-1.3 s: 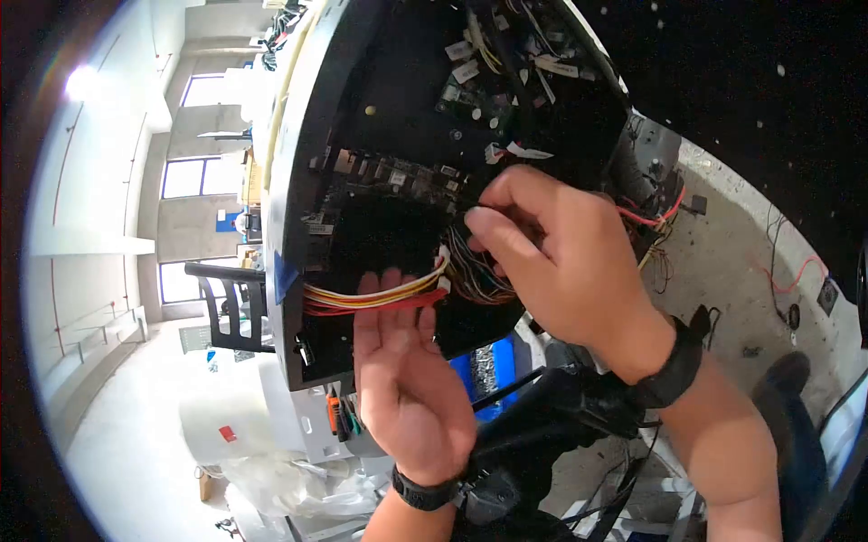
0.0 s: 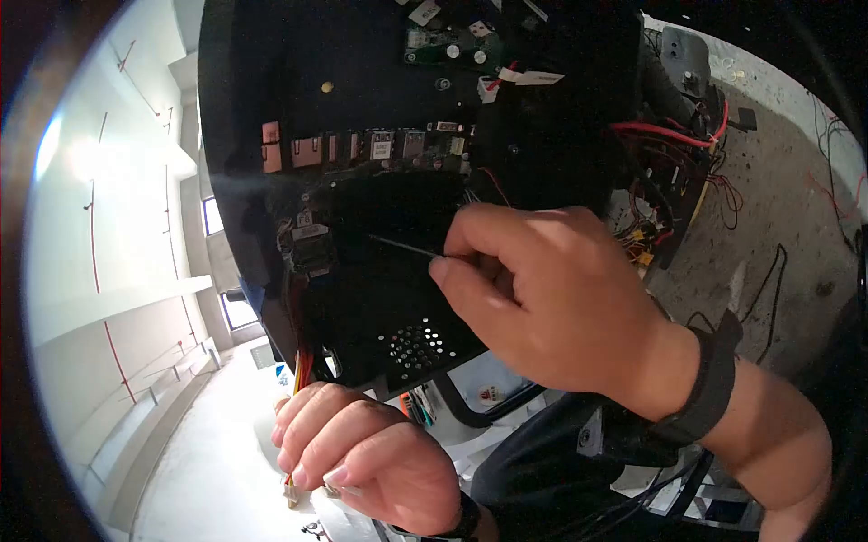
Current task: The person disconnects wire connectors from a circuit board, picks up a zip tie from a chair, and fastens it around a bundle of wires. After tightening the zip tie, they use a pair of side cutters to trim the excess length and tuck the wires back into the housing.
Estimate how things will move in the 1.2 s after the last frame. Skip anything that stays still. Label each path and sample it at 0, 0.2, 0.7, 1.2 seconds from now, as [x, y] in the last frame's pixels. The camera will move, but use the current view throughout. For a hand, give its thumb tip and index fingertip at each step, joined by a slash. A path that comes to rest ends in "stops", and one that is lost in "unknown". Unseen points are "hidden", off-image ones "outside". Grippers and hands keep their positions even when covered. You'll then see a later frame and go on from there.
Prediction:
thin metal tool: [418, 251] [415, 260] [424, 280] [397, 300]
right hand: [449, 269]/[479, 270] [441, 278]/[471, 277] [440, 299]/[466, 300] [418, 317]/[443, 318]

